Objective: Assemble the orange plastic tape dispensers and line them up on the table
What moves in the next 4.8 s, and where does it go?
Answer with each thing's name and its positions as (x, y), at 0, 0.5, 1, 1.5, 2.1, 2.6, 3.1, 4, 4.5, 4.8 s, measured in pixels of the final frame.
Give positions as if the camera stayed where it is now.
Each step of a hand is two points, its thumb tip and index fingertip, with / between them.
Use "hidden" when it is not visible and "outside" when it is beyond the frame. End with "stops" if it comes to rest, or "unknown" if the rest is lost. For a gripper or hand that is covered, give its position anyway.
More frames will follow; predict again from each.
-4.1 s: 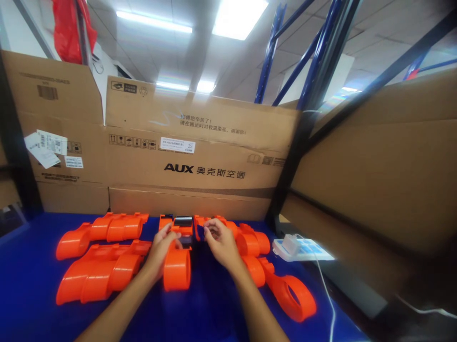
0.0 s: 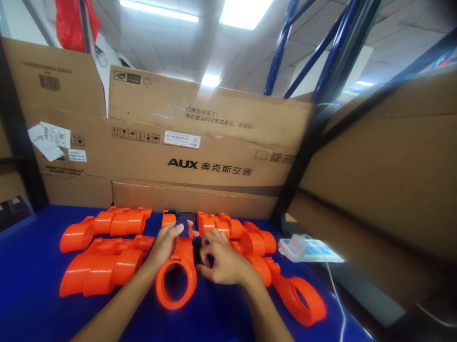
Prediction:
orange tape dispenser: (178, 273) (182, 270) (181, 274) (196, 256) (198, 251) (176, 226) (174, 227) (197, 231) (151, 208) (157, 218)
blue plastic side plate: hidden (200, 244) (202, 238) (199, 224) (199, 227) (196, 234) (194, 237) (214, 214) (159, 199) hidden
left hand: (184, 224)/(192, 219) (183, 222)/(190, 216) (188, 226)/(194, 219) (183, 225)/(184, 215) (181, 224)/(178, 212) (181, 231)/(177, 209) (183, 226)/(174, 215) (198, 243)/(191, 215) (152, 200)/(149, 199) (165, 209)/(157, 208)
right hand: (202, 267)/(210, 267) (207, 245)/(210, 250) (207, 225)/(208, 232) (203, 229)/(203, 221) (202, 232)/(201, 222) (191, 249)/(198, 219) (192, 249)/(196, 221) (221, 223)/(205, 213) (229, 221)/(205, 222) (229, 222)/(199, 227)

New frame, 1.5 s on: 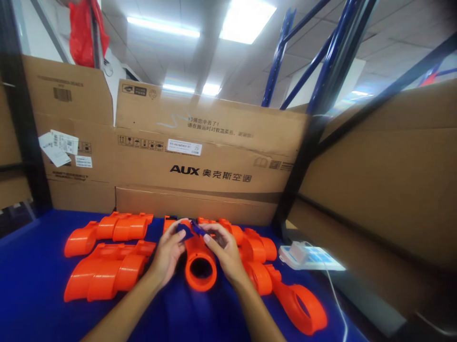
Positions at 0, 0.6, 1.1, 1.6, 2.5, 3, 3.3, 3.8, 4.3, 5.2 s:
orange tape dispenser: (199, 261) (200, 256) (179, 231) (177, 232) (198, 237) (153, 214) (158, 223) (156, 229) stops
orange tape dispenser: (139, 227) (139, 227) (139, 227) (139, 227) (139, 227) hidden hidden hidden (141, 224) (208, 268)
blue plastic side plate: (201, 230) (201, 233) (198, 239) (196, 243) (215, 220) (162, 205) hidden hidden hidden hidden
left hand: (185, 231)/(186, 221) (183, 230)/(180, 218) (183, 236)/(179, 214) (185, 232)/(177, 221) (199, 249)/(193, 221) (155, 206)/(151, 204) (166, 215)/(159, 214) (157, 213)/(156, 211) (141, 233)/(151, 214) (205, 285)/(222, 245)
right hand: (205, 235)/(204, 227) (203, 238)/(203, 228) (193, 255)/(199, 224) (193, 254)/(198, 227) (222, 229)/(206, 219) (229, 228)/(206, 228) (230, 228)/(201, 233) (232, 229)/(201, 239) (232, 226)/(205, 236) (218, 223)/(212, 222)

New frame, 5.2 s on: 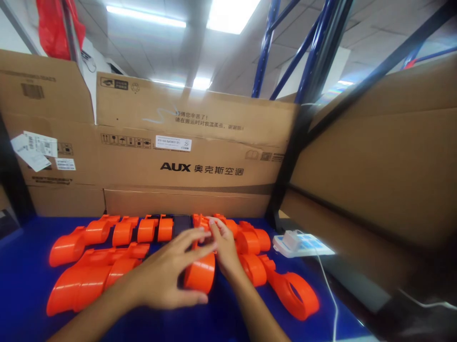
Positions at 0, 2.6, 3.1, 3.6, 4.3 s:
orange tape dispenser: (201, 265) (156, 241) (158, 242) (165, 248) (175, 257)
metal cutter blade: hidden hidden (177, 227) (198, 216) (201, 216)
left hand: (198, 283)/(213, 241) (153, 211)/(155, 216) (156, 212)/(159, 218) unknown

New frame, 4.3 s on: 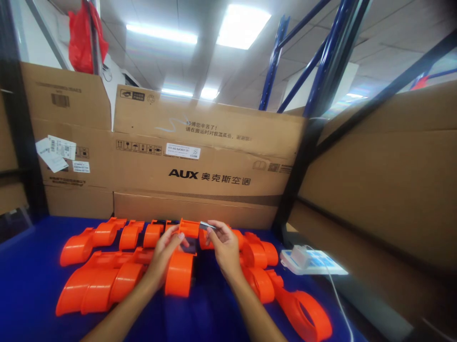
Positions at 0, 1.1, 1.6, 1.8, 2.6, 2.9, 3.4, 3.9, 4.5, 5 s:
orange tape dispenser: (181, 265) (180, 267) (180, 269) (182, 271) (173, 262) (173, 264) (175, 265) (176, 266) (182, 272) (185, 277)
metal cutter blade: (208, 225) (200, 224) (196, 224) (194, 226) (181, 220) (181, 222) (183, 221) (184, 222) (188, 225) (191, 228)
black blade cover: hidden hidden hidden hidden hidden hidden (200, 262) (199, 258) (207, 230) (194, 233)
left hand: (182, 233)/(182, 227) (179, 230)/(178, 224) (182, 232)/(185, 243) (184, 234)/(187, 243) (175, 226)/(175, 235) (176, 228)/(176, 234) (177, 228)/(177, 229) (178, 230)/(179, 227) (183, 234)/(182, 227) (188, 238)/(187, 229)
right hand: (208, 228)/(209, 221) (212, 228)/(210, 225) (207, 232)/(204, 227) (206, 233)/(202, 229) (204, 267)/(200, 256) (202, 276)/(198, 259) (199, 269)/(196, 261) (201, 265)/(194, 258) (212, 232)/(214, 227) (202, 238)/(201, 229)

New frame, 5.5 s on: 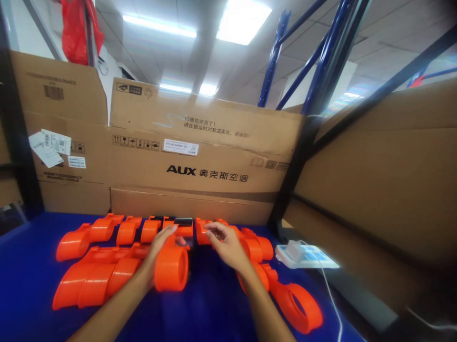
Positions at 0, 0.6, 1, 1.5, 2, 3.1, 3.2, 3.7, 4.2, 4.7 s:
orange tape dispenser: (173, 260) (177, 267) (180, 272) (182, 275) (182, 277) (180, 289) (183, 287) (177, 286) (174, 272) (189, 292)
small blue end cap: hidden hidden (202, 232) (202, 231) (195, 236) (197, 239) (196, 239) (188, 238) (177, 226) (188, 241)
left hand: (177, 226)/(179, 236) (183, 232)/(179, 231) (186, 234)/(184, 232) (187, 234)/(186, 232) (187, 235)/(186, 231) (196, 247)/(196, 227) (198, 252)/(198, 230) (192, 239)/(196, 233) (177, 225)/(187, 223) (189, 241)/(198, 236)
right hand: (207, 231)/(203, 229) (211, 251)/(210, 253) (206, 230)/(210, 229) (205, 232)/(208, 231) (200, 238)/(203, 244) (202, 232)/(197, 225) (200, 232)/(197, 226) (199, 232)/(194, 229) (211, 269)/(205, 265) (210, 230)/(210, 228)

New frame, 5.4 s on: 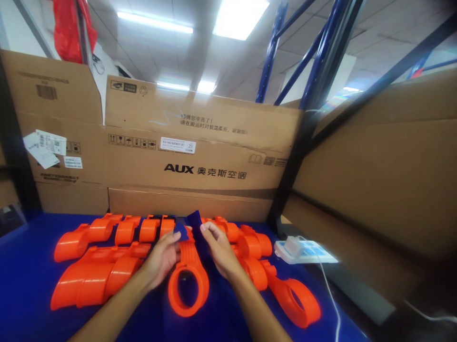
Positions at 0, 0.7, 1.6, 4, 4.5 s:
orange tape dispenser: (188, 279) (198, 248) (195, 247) (175, 219) hidden
blue plastic side plate: (198, 233) (196, 224) (195, 227) (192, 202) hidden
left hand: (182, 234)/(190, 226) (178, 227)/(177, 215) (179, 232)/(176, 215) (173, 231)/(165, 207) unknown
right hand: (202, 226)/(202, 234) (201, 231)/(198, 221) (198, 237)/(196, 220) (222, 225)/(200, 219) (226, 222)/(202, 222)

